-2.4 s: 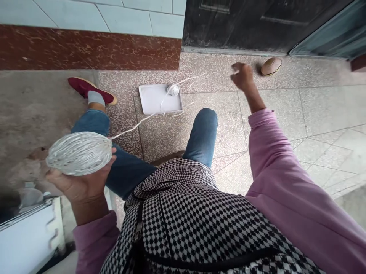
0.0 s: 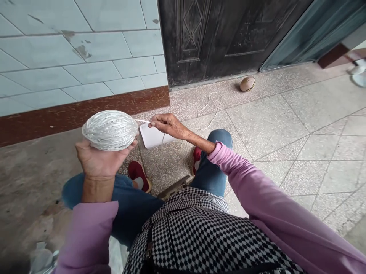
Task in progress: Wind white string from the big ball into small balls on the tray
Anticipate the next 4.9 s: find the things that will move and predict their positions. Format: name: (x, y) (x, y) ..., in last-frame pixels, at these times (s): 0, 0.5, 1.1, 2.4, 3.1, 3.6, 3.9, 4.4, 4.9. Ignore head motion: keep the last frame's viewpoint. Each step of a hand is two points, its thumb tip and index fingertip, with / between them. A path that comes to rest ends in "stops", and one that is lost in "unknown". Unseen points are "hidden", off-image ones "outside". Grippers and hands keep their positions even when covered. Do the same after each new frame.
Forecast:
big ball of white string: (110, 130) (119, 109) (133, 116) hidden (148, 113) (130, 99) (127, 101) (145, 111) (138, 105)
loose strand of white string: (148, 122) (157, 101) (150, 111) (141, 105) (147, 98) (148, 114) (136, 108) (145, 99) (149, 94)
left hand: (81, 128)/(106, 115) (107, 102)/(109, 92) (123, 111)/(128, 105) unknown
right hand: (142, 120)/(152, 128) (170, 103)/(168, 103) (149, 108)/(148, 111) (132, 98)/(138, 110) (137, 90)/(148, 104) (141, 112)/(149, 118) (130, 111)/(140, 120) (132, 90)/(150, 101) (137, 84)/(152, 102)

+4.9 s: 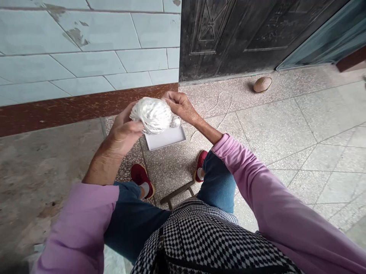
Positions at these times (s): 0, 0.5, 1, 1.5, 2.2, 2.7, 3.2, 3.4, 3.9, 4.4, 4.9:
big ball of white string: (152, 115) (130, 104) (157, 121) (163, 124) (169, 128) (128, 103) (151, 117) (158, 121) (162, 127) (128, 104) (148, 118)
loose strand of white string: (163, 100) (144, 124) (159, 103) (160, 105) (161, 104) (154, 111) (156, 114) (161, 104) (158, 107) (150, 120) (157, 111)
left hand: (148, 124)/(147, 104) (143, 112)/(114, 94) (154, 121)/(152, 110) (158, 123)/(162, 116) (169, 129)/(168, 121) (129, 108)/(133, 91) unknown
right hand: (150, 87)/(166, 108) (141, 126)/(147, 134) (148, 94)/(163, 108) (143, 93)/(167, 105) (145, 95)/(165, 107) (142, 109)/(160, 119) (138, 103)/(160, 115) (144, 94)/(166, 107) (143, 98)/(165, 109) (142, 120)/(155, 128) (142, 96)/(159, 117)

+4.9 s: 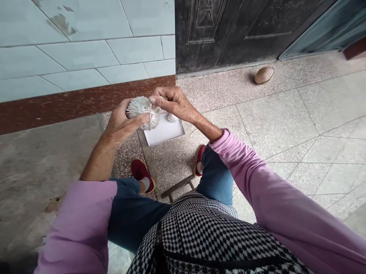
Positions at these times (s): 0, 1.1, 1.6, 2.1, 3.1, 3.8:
big ball of white string: (143, 113) (140, 108) (125, 100) (153, 113) (134, 101) (124, 100)
loose strand of white string: (151, 104) (155, 94) (142, 120) (153, 97) (170, 121) (143, 116)
left hand: (152, 117)/(140, 103) (130, 109)/(143, 88) (128, 100)/(123, 91) (152, 113)/(148, 103) (128, 104)/(137, 86) (137, 110)/(111, 89)
right hand: (134, 88)/(155, 110) (142, 94)/(152, 102) (138, 123)/(151, 128) (139, 80)/(155, 104) (137, 80)/(150, 103) (136, 116)/(145, 124)

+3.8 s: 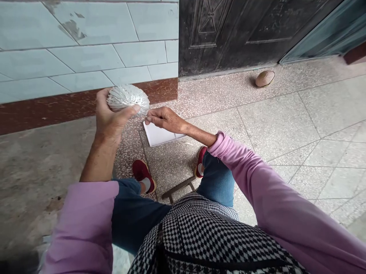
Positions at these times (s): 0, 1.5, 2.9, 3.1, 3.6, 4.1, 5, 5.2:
big ball of white string: (129, 100) (164, 120) hidden (143, 109) (161, 121) (159, 120) (160, 126) (162, 133)
loose strand of white string: (146, 116) (154, 105) (146, 114) (151, 109) (155, 104) (160, 99) (171, 128) (169, 128)
left hand: (140, 110)/(116, 90) (157, 119)/(153, 109) unknown
right hand: (140, 117)/(148, 125) (139, 98)/(158, 108) (135, 111)/(150, 123) (133, 96)/(157, 114) (137, 100)/(159, 109) (141, 84)/(163, 98) (172, 128)/(173, 130) (170, 129)/(171, 131)

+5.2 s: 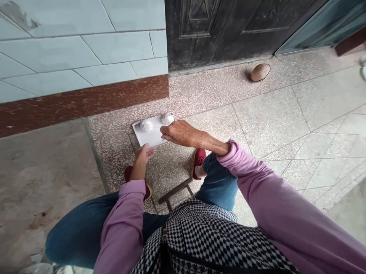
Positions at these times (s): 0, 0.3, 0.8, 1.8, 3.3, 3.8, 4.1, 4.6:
loose strand of white string: (162, 135) (159, 106) (145, 103) (163, 125) (117, 114) (98, 106) (112, 110) (91, 105)
left hand: (151, 139)/(149, 142) (155, 116)/(156, 116) (164, 118)/(164, 117) (148, 112)/(149, 117) (104, 88)/(110, 100) (75, 83)/(82, 89) (100, 90)/(98, 91) (83, 97)/(67, 82)
right hand: (163, 135)/(164, 138) (154, 107)/(155, 111) (149, 102)/(148, 101) (157, 111)/(163, 113) (142, 134)/(147, 140) (150, 127)/(153, 135) (143, 140)/(147, 148) (161, 118)/(164, 124)

